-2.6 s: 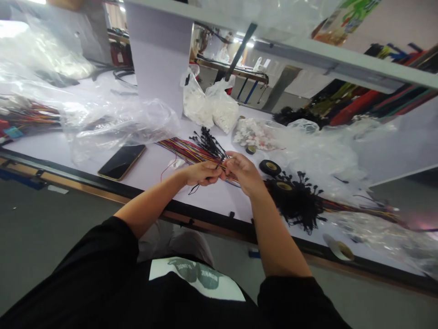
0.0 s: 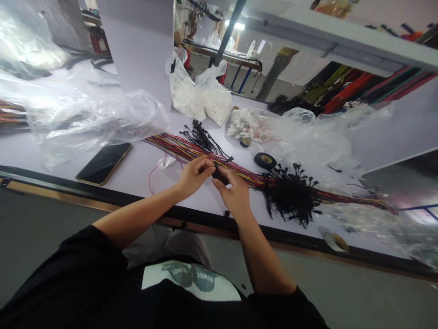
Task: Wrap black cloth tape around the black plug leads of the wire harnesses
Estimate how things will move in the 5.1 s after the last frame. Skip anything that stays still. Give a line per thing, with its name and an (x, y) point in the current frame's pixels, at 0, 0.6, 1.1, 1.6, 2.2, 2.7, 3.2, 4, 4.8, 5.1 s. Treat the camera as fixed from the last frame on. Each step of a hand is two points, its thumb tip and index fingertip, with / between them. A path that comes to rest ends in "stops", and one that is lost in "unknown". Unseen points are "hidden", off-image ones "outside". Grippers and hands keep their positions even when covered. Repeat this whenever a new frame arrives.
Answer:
black cloth tape roll: (220, 175) (224, 158) (206, 167) (208, 198) (199, 204) (208, 202) (204, 203) (209, 203) (206, 231) (204, 197)
black plug lead: (215, 164) (220, 170) (220, 180) (214, 197) (218, 206) (217, 205) (220, 207) (222, 205) (222, 206) (221, 199)
left hand: (214, 168)/(212, 170) (223, 169)/(214, 169) (220, 183)/(213, 180) (206, 198)/(203, 199) (211, 202)/(206, 196) (208, 203)/(206, 205) (214, 203)/(202, 188) (214, 207)/(209, 211) (212, 255)/(212, 216) (208, 204)/(203, 207)
right hand: (213, 177)/(212, 167) (221, 168)/(212, 163) (219, 181)/(216, 174) (214, 195)/(215, 198) (217, 196)/(217, 199) (218, 203)/(220, 209) (217, 202)/(216, 206) (216, 204)/(214, 203) (214, 199)/(218, 204) (214, 201)/(216, 197)

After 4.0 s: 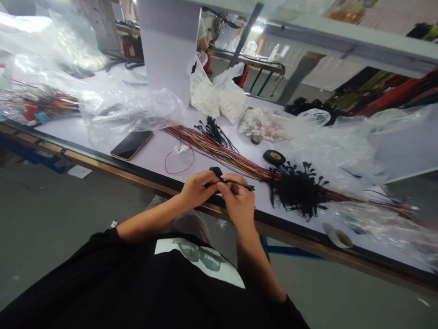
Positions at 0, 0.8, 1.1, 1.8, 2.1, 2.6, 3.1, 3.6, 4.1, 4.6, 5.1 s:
black cloth tape roll: (216, 174) (211, 194) (212, 170) (210, 202) (220, 189) (211, 169) (204, 180) (213, 179) (214, 184) (213, 197) (210, 168)
black plug lead: (227, 182) (227, 184) (227, 178) (233, 180) (232, 184) (234, 183) (237, 184) (237, 190) (235, 187) stops
left hand: (220, 184)/(215, 187) (215, 218)/(218, 191) (215, 182)/(211, 184) (214, 224)/(219, 188) (216, 185)/(214, 183) (215, 176)/(209, 167) (215, 198)/(210, 170) (215, 190)/(209, 183) (214, 188)/(212, 183) (209, 183)/(212, 187) (212, 182)/(207, 178)
right hand: (221, 179)/(220, 180) (221, 177)/(224, 184) (220, 178)/(222, 178) (229, 173)/(233, 180) (223, 180)/(225, 184) (220, 178)/(221, 181) (224, 177)/(225, 184) (223, 184)/(225, 189) (222, 181)/(225, 186) (221, 182)/(224, 187) (220, 179)/(220, 181)

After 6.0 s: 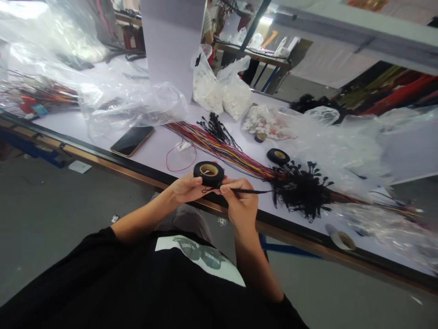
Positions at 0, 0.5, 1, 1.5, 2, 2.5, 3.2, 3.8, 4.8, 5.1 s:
black cloth tape roll: (209, 173) (208, 201) (212, 175) (208, 169) (215, 185) (217, 167) (208, 161) hidden (226, 167) (225, 166)
black plug lead: (237, 190) (241, 189) (236, 189) (233, 182) (229, 167) (212, 160) (196, 152) (215, 161) (314, 175) hidden
left hand: (205, 177)/(219, 170) (212, 223)/(213, 185) (214, 186)/(214, 182) (211, 180)/(211, 180) (207, 180)/(205, 183) (206, 178)/(199, 185) (197, 172)/(189, 180) (205, 181)/(192, 185) (220, 177)/(214, 165) (215, 144)/(217, 141)
right hand: (222, 185)/(222, 189) (226, 181)/(227, 186) (221, 182)/(224, 188) (219, 174)/(222, 190) (207, 185)/(204, 175) (208, 177)/(204, 165) (199, 172)/(195, 161) (209, 173)/(206, 162) (289, 181)/(299, 186) (258, 149)/(256, 145)

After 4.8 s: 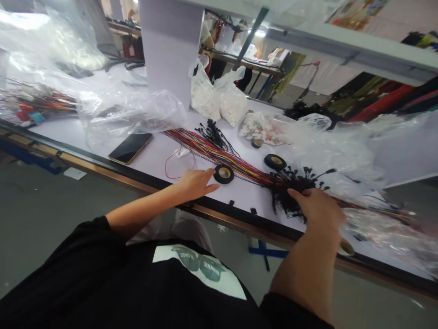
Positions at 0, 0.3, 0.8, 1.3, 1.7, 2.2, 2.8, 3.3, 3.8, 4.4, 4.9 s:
black cloth tape roll: (224, 174) (223, 173) (223, 173) (223, 173) (223, 173) (223, 173) (223, 173) (223, 173) (223, 173) (223, 173) (223, 160)
black plug lead: hidden hidden (243, 139) (240, 142) (228, 134) (235, 141) (214, 148) (221, 153) (221, 157) (212, 155) (218, 149)
left hand: (218, 184)/(212, 172) (213, 150)/(214, 147) (210, 152)/(212, 154) (207, 151)/(210, 153) (216, 150)/(217, 149) (200, 134)/(206, 138) (213, 134)/(217, 137) (222, 150)/(223, 155) (223, 160)/(224, 160) (215, 152)/(213, 152) (218, 151)/(216, 152)
right hand: (286, 187)/(296, 192) (255, 155)/(252, 151) (254, 144)/(253, 143) (243, 149)/(240, 151) (237, 143)/(235, 146) (236, 150)/(236, 149) (211, 149)/(216, 153) (227, 144)/(228, 145) (227, 148)/(229, 153) (228, 173)/(229, 168) (225, 165)/(227, 167)

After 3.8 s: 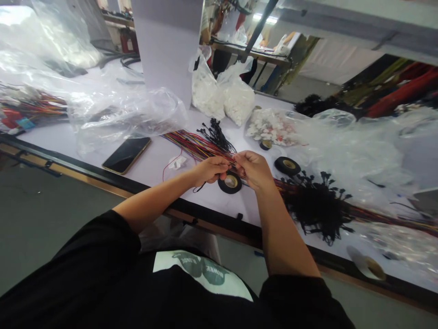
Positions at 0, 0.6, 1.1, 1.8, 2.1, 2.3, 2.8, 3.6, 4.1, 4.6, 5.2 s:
black cloth tape roll: (230, 183) (230, 183) (228, 167) (235, 163) (241, 170) (236, 173) (232, 173) (233, 172) (225, 151) (218, 146) (222, 167)
black plug lead: (227, 164) (216, 161) (223, 156) (222, 156) (230, 158) (228, 159) (230, 161) (230, 158) (233, 150) (236, 158) (230, 157)
left hand: (228, 167)/(230, 168) (219, 158)/(217, 158) (223, 158)/(221, 159) (223, 161)/(220, 166) (224, 156)/(222, 155) (223, 158)/(221, 157) (226, 165)/(227, 167) (225, 162)/(227, 163) (226, 153)/(226, 142) (229, 160)/(226, 160) (226, 160)/(223, 165)
right hand: (233, 154)/(235, 160) (235, 182)/(235, 176) (231, 174)/(234, 176) (227, 166)/(229, 155) (235, 160)/(230, 160) (231, 161)/(226, 164) (228, 163)/(224, 167) (228, 160)/(226, 167) (227, 158)/(227, 148) (227, 161)/(229, 155) unknown

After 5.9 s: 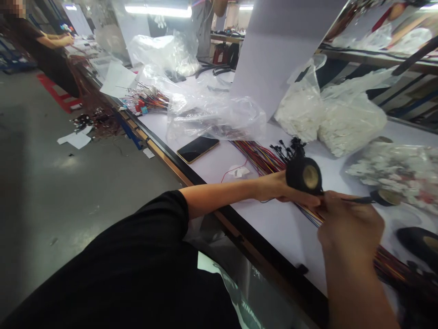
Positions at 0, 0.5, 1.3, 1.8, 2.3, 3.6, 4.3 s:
black cloth tape roll: (305, 177) (299, 184) (293, 183) (307, 197) (299, 180) (306, 188) (317, 228)
black plug lead: (342, 200) (326, 199) (334, 204) (341, 204) (346, 208) (346, 204) (372, 215)
left hand: (319, 207)/(312, 201) (303, 196)/(298, 195) (313, 184)/(302, 192) (305, 202)/(298, 195) (320, 189)/(306, 195) (304, 194)/(298, 191) (311, 225)/(312, 205)

